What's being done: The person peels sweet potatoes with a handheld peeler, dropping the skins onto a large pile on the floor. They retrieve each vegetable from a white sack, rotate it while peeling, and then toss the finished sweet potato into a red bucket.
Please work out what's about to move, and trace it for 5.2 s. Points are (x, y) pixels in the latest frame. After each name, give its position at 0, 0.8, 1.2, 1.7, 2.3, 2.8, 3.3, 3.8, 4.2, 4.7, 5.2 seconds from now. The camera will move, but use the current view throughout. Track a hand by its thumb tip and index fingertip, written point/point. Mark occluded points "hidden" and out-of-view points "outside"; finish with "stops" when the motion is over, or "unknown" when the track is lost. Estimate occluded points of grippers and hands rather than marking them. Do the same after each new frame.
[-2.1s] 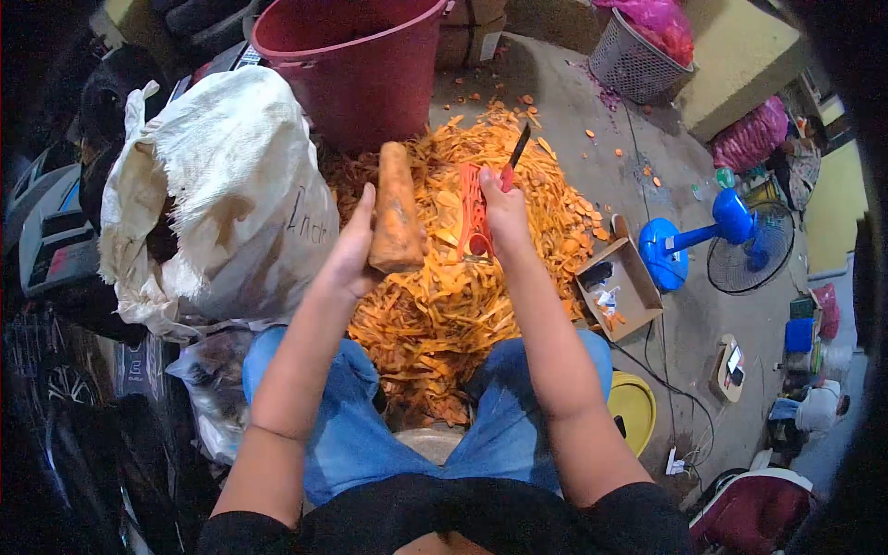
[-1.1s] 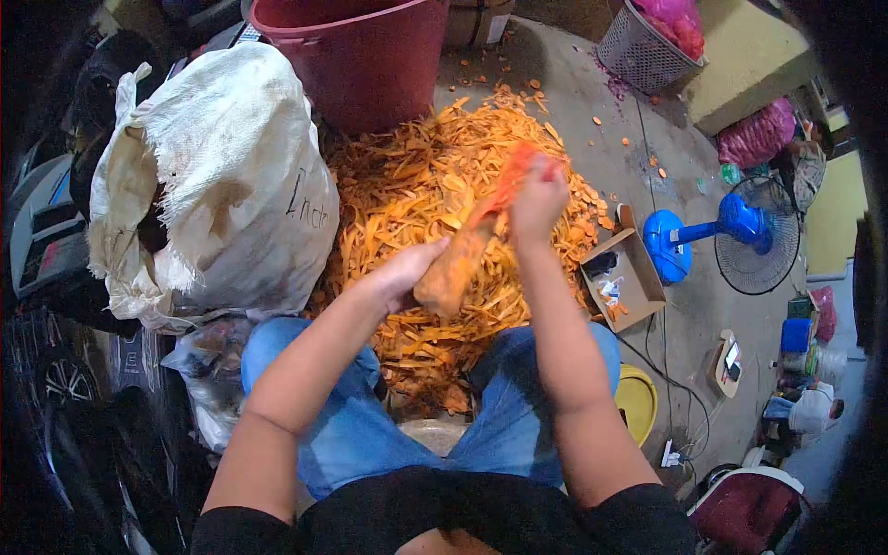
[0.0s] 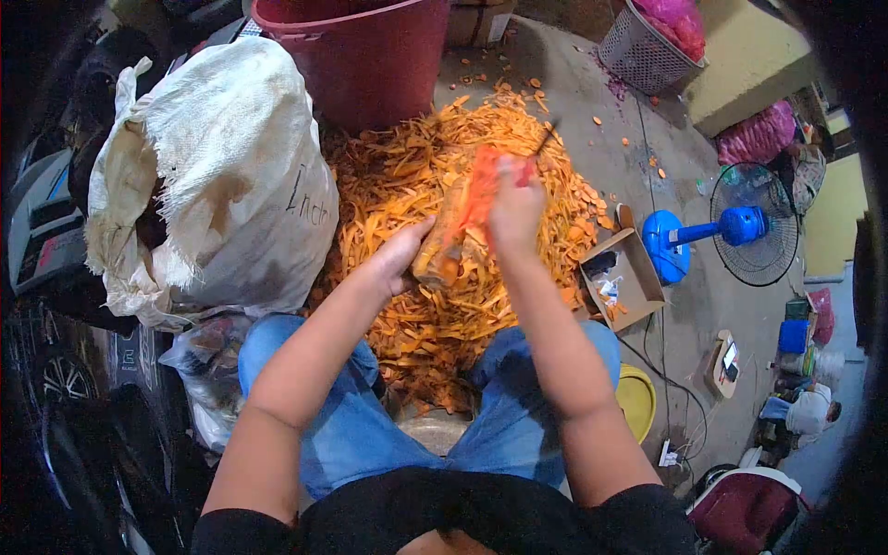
orange sweet potato: (444, 236) (470, 275) (435, 244) (435, 221) (454, 256) (428, 240) (456, 265) (425, 237) (454, 269) (424, 241) (440, 252)
orange-red plastic peeler: (476, 198) (550, 180) (462, 206) (464, 198) (558, 173) (449, 217) (557, 177) (450, 216) (557, 176) (446, 219) (522, 175)
small red-handled knife: (534, 158) (590, 170) (515, 166) (522, 160) (605, 169) (506, 169) (608, 169) (507, 171) (609, 170) (500, 176) (586, 156)
left hand: (433, 219)/(457, 234) (459, 251)/(475, 270) (431, 209)/(453, 224) (426, 195)/(452, 210) (445, 229)/(463, 253) (426, 205)/(450, 220) (449, 237)/(465, 255) (423, 206)/(448, 219) (450, 238)/(463, 262) (421, 207)/(446, 220) (437, 224)/(455, 240)
right hand: (515, 159)/(504, 174) (584, 160)/(576, 173) (489, 164)/(487, 182) (493, 157)/(480, 177) (588, 157)/(574, 170) (479, 167)/(472, 188) (589, 161)/(570, 179) (477, 171)/(471, 191) (586, 157)/(577, 166) (474, 173)/(469, 195) (560, 150)/(542, 159)

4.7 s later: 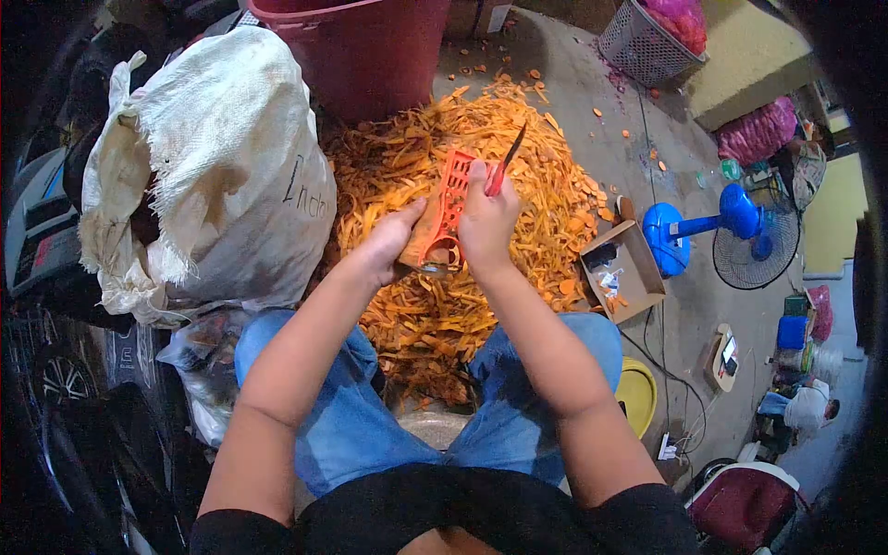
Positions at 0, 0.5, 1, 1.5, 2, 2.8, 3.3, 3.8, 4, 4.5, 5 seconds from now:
orange sweet potato: (425, 232) (441, 244) (442, 258) (438, 239) (454, 267) (433, 244) (427, 229) (453, 248) (435, 230) (435, 248) (453, 259)
orange-red plastic peeler: (448, 210) (526, 165) (479, 186) (502, 175) (542, 164) (445, 209) (449, 205) (550, 169) (474, 183) (442, 211) (532, 164)
small red-handled knife: (504, 165) (591, 146) (525, 164) (569, 144) (584, 149) (488, 165) (502, 157) (600, 161) (537, 149) (497, 161) (575, 153)
left hand: (422, 198)/(448, 211) (438, 215)/(457, 231) (433, 213)/(456, 230) (431, 209)/(451, 221) (446, 233)/(466, 244) (430, 196)/(455, 206) (424, 195)/(449, 202) (446, 220)/(463, 234) (435, 205)/(452, 222) (427, 200)/(451, 204) (445, 233)/(464, 236)
right hand: (477, 163)/(472, 185) (564, 139)/(547, 149) (510, 148)/(505, 167) (539, 139)/(524, 150) (574, 144)/(566, 156) (474, 163)/(474, 180) (478, 156)/(473, 180) (579, 154)/(566, 169) (507, 144)/(495, 162) (469, 162)/(464, 186) (563, 142)/(557, 153)

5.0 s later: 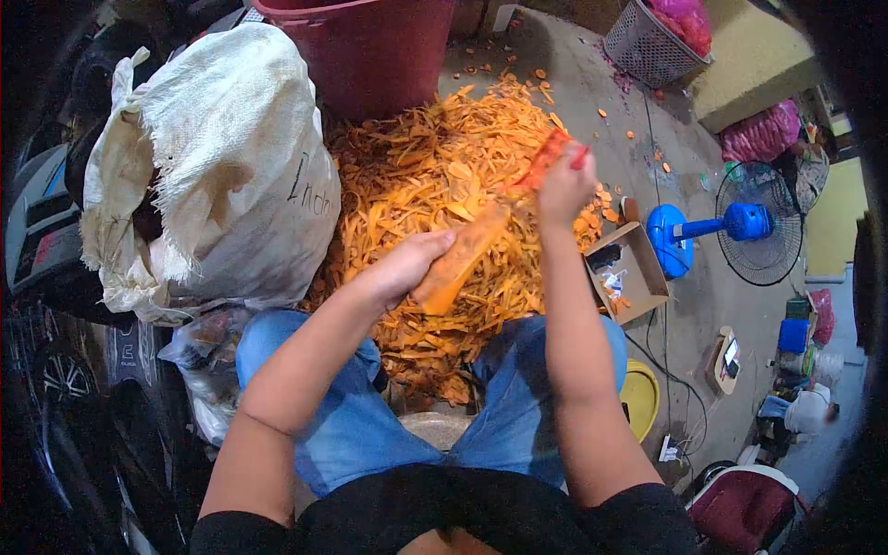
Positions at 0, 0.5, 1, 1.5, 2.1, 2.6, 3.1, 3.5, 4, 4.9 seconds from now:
orange sweet potato: (461, 259) (427, 218) (424, 235) (457, 255) (460, 259) (469, 272) (458, 257) (443, 258) (436, 252) (463, 263)
orange-red plastic peeler: (540, 165) (498, 177) (449, 205) (543, 166) (563, 168) (557, 168) (535, 165) (450, 215) (452, 212) (565, 164)
small red-handled knife: (583, 154) (542, 153) (513, 157) (600, 154) (615, 163) (595, 165) (578, 160) (497, 172) (505, 170) (619, 156)
left hand: (453, 233)/(472, 236) (420, 192)/(442, 203) (427, 195)/(450, 204) (454, 221)/(472, 239) (456, 223)/(473, 247) (465, 240)/(480, 247) (456, 228)/(473, 236) (453, 213)/(472, 222) (439, 210)/(461, 229) (461, 235)/(476, 249)
right hand: (571, 143)/(565, 154) (525, 143)/(524, 164) (479, 154)/(470, 174) (577, 147)/(562, 160) (587, 153)/(574, 162) (584, 152)/(574, 162) (568, 148)/(558, 159) (487, 161)/(485, 179) (493, 160)/(486, 177) (591, 143)/(576, 149)

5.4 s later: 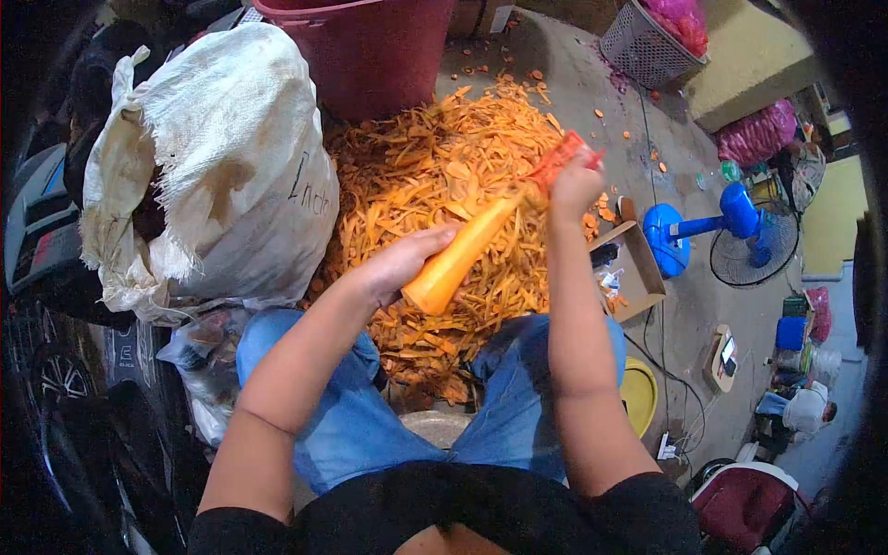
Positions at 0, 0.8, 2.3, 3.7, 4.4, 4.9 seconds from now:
orange sweet potato: (459, 255) (444, 231) (432, 212) (440, 223) (434, 199) (422, 197)
orange-red plastic peeler: (554, 165) (489, 182) (485, 242) (467, 269) (472, 244) (473, 216)
small red-handled knife: (594, 160) (558, 148) (478, 211) (458, 241) (494, 175) (497, 157)
left hand: (448, 232)/(469, 250) (435, 211)/(453, 226) (437, 229)/(433, 202) (473, 239)/(460, 220) (422, 217)/(419, 183) (418, 223)/(422, 191)
right hand: (580, 147)/(570, 157) (524, 147)/(512, 162) (491, 217)/(493, 223) (464, 245)/(474, 248) (467, 185)/(455, 187) (471, 174)/(468, 186)

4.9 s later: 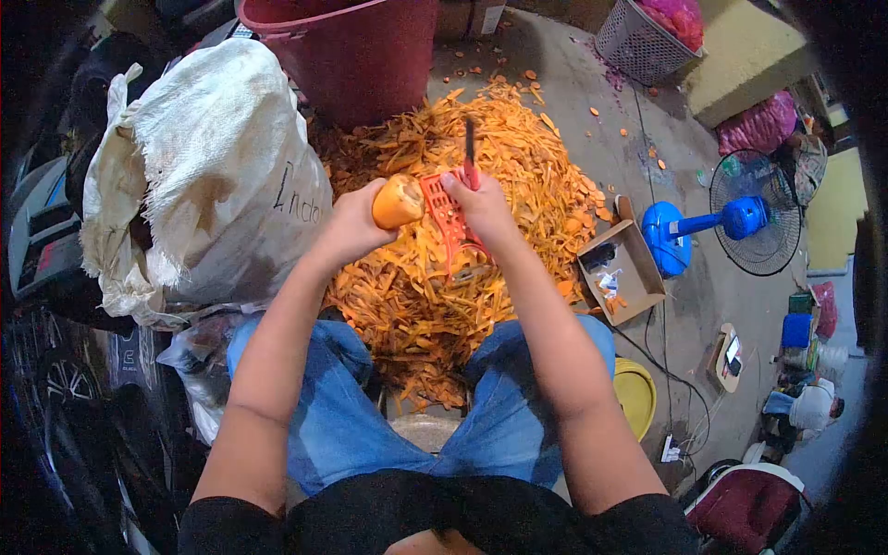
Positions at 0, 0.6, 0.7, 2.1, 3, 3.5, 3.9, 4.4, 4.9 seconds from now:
orange sweet potato: (397, 203) (387, 190) (390, 193) (404, 199) (397, 207) (399, 210) (457, 258) (363, 179) (379, 185)
orange-red plastic peeler: (448, 219) (429, 248) (430, 249) (443, 249) (438, 253) (438, 253) (439, 242) (440, 230) (435, 237)
small red-handled knife: (470, 158) (415, 203) (418, 206) (437, 200) (434, 207) (439, 207) (453, 196) (435, 185) (428, 194)
left hand: (394, 228)/(397, 196) (394, 212)/(385, 179) (396, 217)/(390, 181) (405, 227)/(404, 192) (401, 243)/(405, 205) (392, 253)/(404, 224) (434, 261)/(441, 230) (378, 203)/(367, 162) (388, 215)/(390, 177)
right hand: (444, 177)/(442, 189) (427, 218)/(433, 213) (427, 218)/(434, 212) (442, 216)/(445, 214) (438, 220)/(438, 216) (439, 217)/(440, 214) (447, 208)/(446, 214) (445, 202)/(457, 198) (441, 205)/(445, 200)

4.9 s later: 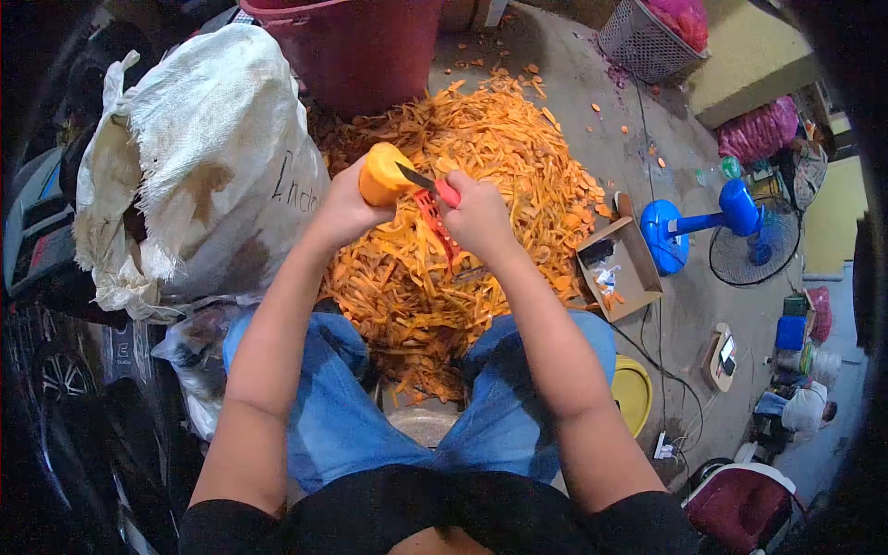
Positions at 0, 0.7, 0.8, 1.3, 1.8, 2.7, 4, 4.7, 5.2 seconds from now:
orange sweet potato: (383, 176) (436, 237) (420, 216) (399, 191) (443, 227) (397, 205) (391, 210) (398, 183) (398, 168)
orange-red plastic peeler: (438, 230) (463, 268) (462, 255) (436, 248) (462, 265) (436, 251) (456, 250) (476, 210) (478, 206)
small red-handled knife: (433, 186) (445, 197) (458, 192) (425, 198) (430, 200) (437, 204) (432, 189) (494, 166) (498, 155)
left hand: (392, 207)/(394, 168) (428, 249)/(439, 213) (421, 238)/(428, 206) (403, 217)/(403, 186) (445, 236)/(448, 199) (416, 182)/(410, 167) (419, 206)/(390, 176) (415, 199)/(391, 142) (377, 167)/(369, 150)
right hand: (446, 197)/(450, 193) (451, 217)/(462, 220) (458, 214)/(465, 219) (436, 215)/(439, 209) (457, 227)/(463, 227) (423, 216)/(431, 227) (451, 198)/(464, 194) (484, 178)/(487, 186) (485, 166)/(486, 178)

